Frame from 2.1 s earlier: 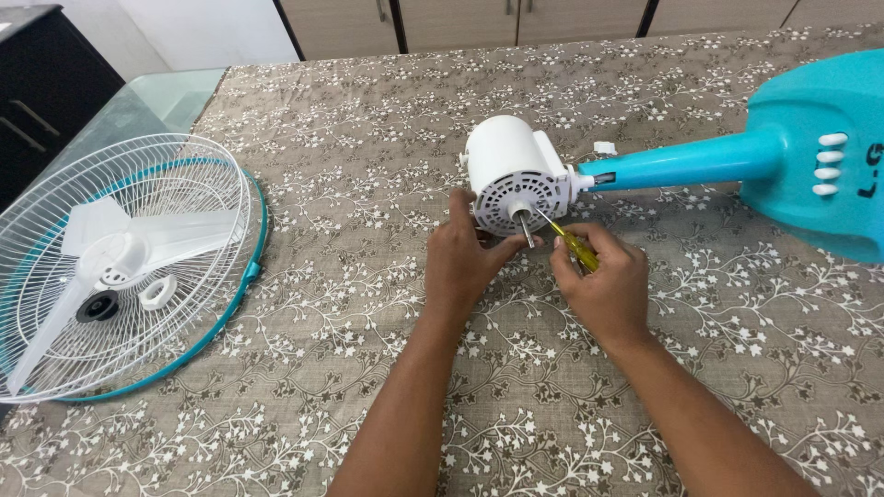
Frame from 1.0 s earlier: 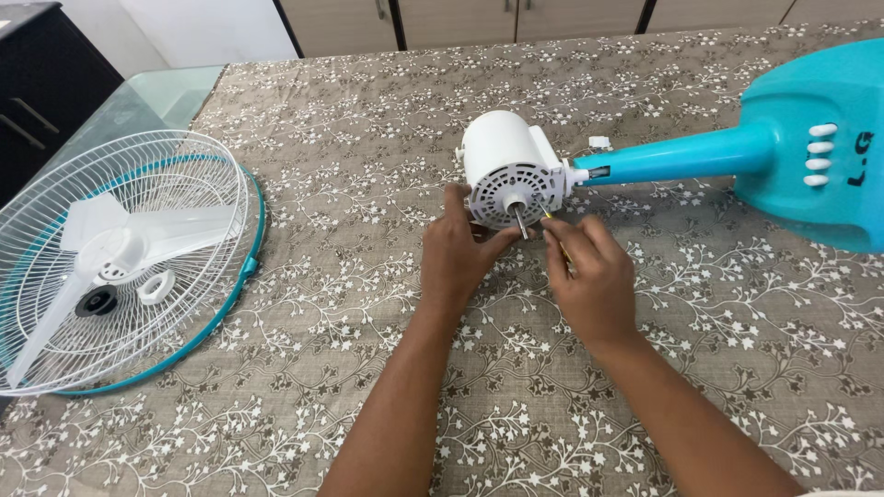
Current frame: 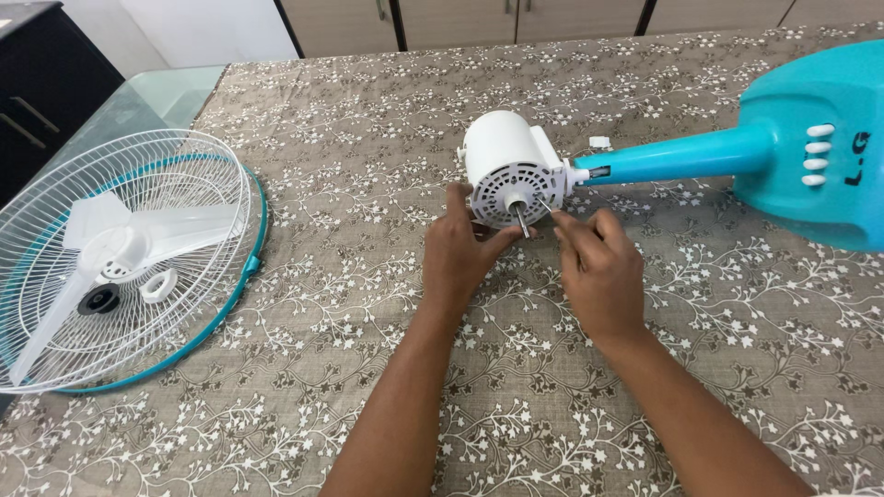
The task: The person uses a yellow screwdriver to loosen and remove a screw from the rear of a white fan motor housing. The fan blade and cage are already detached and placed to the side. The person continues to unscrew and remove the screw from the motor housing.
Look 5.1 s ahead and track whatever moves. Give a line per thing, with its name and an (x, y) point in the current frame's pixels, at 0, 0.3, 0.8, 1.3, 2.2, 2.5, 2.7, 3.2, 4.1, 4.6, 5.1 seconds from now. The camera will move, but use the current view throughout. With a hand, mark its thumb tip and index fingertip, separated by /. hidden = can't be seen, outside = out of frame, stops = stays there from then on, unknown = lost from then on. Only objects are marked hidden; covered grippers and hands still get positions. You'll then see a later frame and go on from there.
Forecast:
right hand: (557, 237)/(557, 220) (558, 227)/(563, 217) (561, 223)/(563, 216) (558, 227)/(561, 216) (556, 227)/(559, 218) (555, 234)/(564, 210) (558, 229)/(561, 218) (553, 230)/(562, 218) (571, 237)/(573, 231) (567, 234)/(570, 230) (553, 236)/(566, 216)

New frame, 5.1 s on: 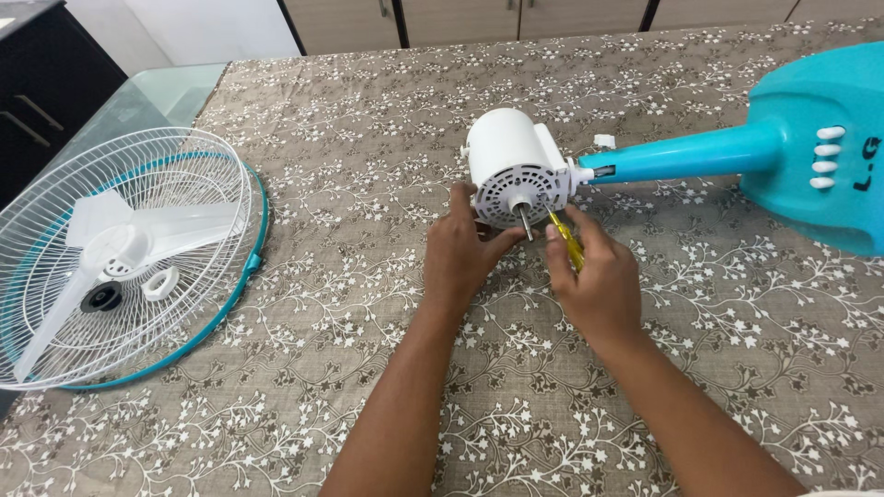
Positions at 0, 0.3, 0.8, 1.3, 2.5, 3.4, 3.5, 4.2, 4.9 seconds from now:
yellow screwdriver: (565, 233) (568, 230) (564, 233) (566, 229) (571, 228) (573, 228) (572, 230) (586, 230) (581, 232)
left hand: (525, 230)/(477, 196) (525, 227)/(476, 193) (526, 231)/(478, 195) (526, 231)/(478, 196) (527, 233)/(478, 195) (527, 232)/(481, 197) (527, 232)/(481, 197) (531, 237)/(481, 196) (527, 235)/(472, 178)
right hand: (554, 236)/(567, 215) (558, 234)/(566, 220) (557, 237)/(554, 218) (562, 243)/(549, 226) (561, 224)/(563, 218) (567, 227)/(567, 231) (560, 231)/(565, 220) (574, 230)/(576, 222) (568, 229)/(571, 219)

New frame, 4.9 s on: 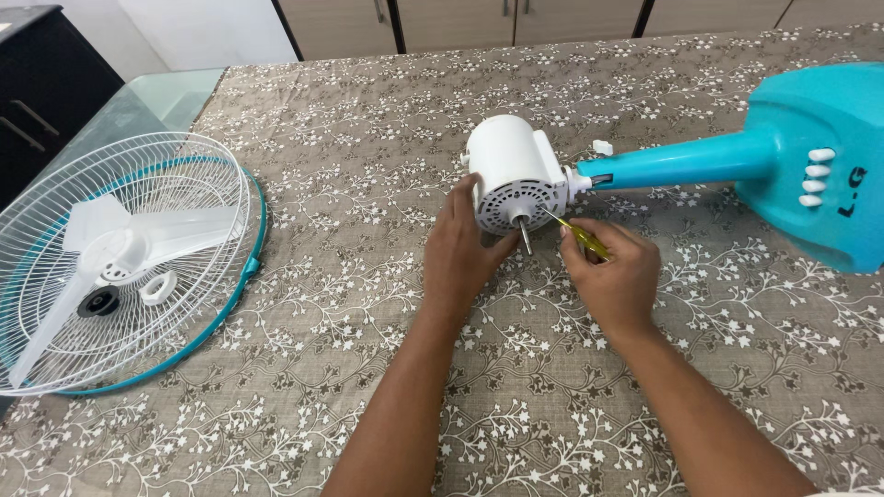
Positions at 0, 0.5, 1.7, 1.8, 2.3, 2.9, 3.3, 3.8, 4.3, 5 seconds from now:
yellow screwdriver: (580, 236) (580, 235) (574, 235) (576, 238) (556, 244) (555, 240) (559, 240) (565, 249) (563, 247) (562, 240)
left hand: (525, 239)/(470, 182) (533, 254)/(493, 162) (537, 249)/(492, 165) (539, 249)/(491, 166) (542, 250)/(491, 164) (538, 249)/(492, 166) (539, 248)/(489, 167) (533, 238)/(492, 166) (529, 243)/(487, 174) (528, 242)/(486, 173)
right hand: (567, 233)/(570, 224) (567, 231)/(572, 223) (568, 235)/(565, 227) (564, 239)/(561, 235) (565, 237)/(548, 252) (557, 240)/(547, 250) (550, 243)/(554, 224) (550, 244)/(553, 227) (546, 242)/(556, 227) (553, 240)/(560, 225)

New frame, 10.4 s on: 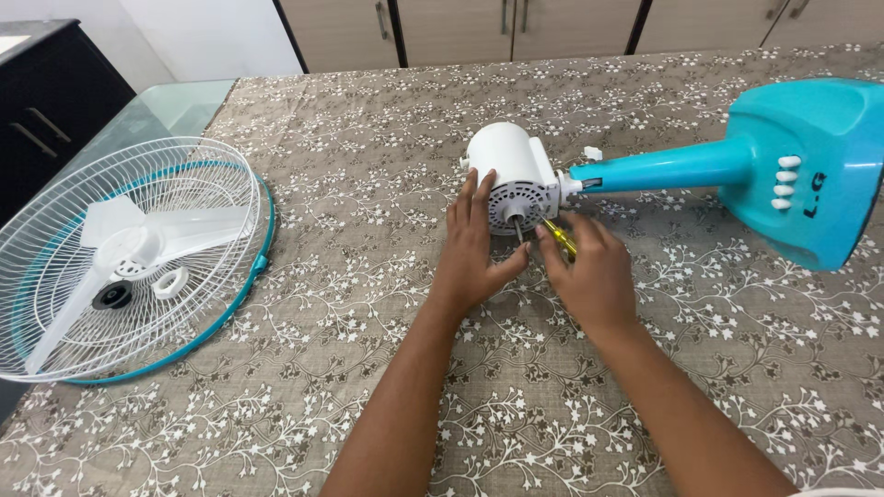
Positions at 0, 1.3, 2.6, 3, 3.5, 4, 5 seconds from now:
yellow screwdriver: (559, 236) (563, 236) (560, 236) (560, 238) (543, 248) (567, 228) (542, 229)
right hand: (543, 232)/(558, 216) (550, 239)/(562, 222) (556, 239)/(549, 221) (549, 235)/(555, 225) (535, 255)/(552, 248) (577, 233)/(572, 226) (559, 241)/(546, 229)

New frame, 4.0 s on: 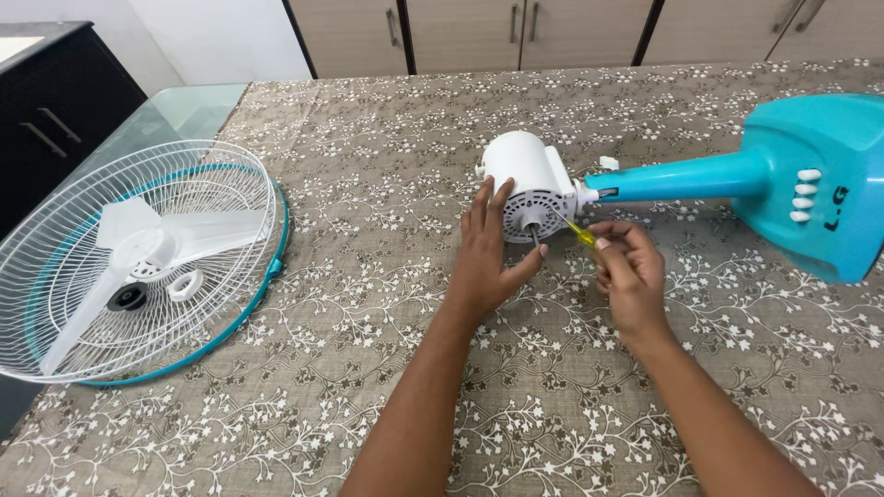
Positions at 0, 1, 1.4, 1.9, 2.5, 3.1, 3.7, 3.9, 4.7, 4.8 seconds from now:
yellow screwdriver: (586, 237) (561, 238) (562, 238) (556, 239) (544, 237) (547, 239) (557, 237) (553, 235) stops
left hand: (542, 251)/(508, 181) (535, 247)/(506, 183) (537, 244)/(508, 180) (536, 246)/(506, 184) (525, 234)/(508, 185) stops
right hand: (596, 243)/(591, 235) (578, 250)/(565, 237) (578, 245)/(563, 233) (563, 249)/(554, 246) (547, 249)/(550, 269) (541, 245)/(549, 241) (551, 240)/(554, 239) (546, 238)/(554, 227) stops

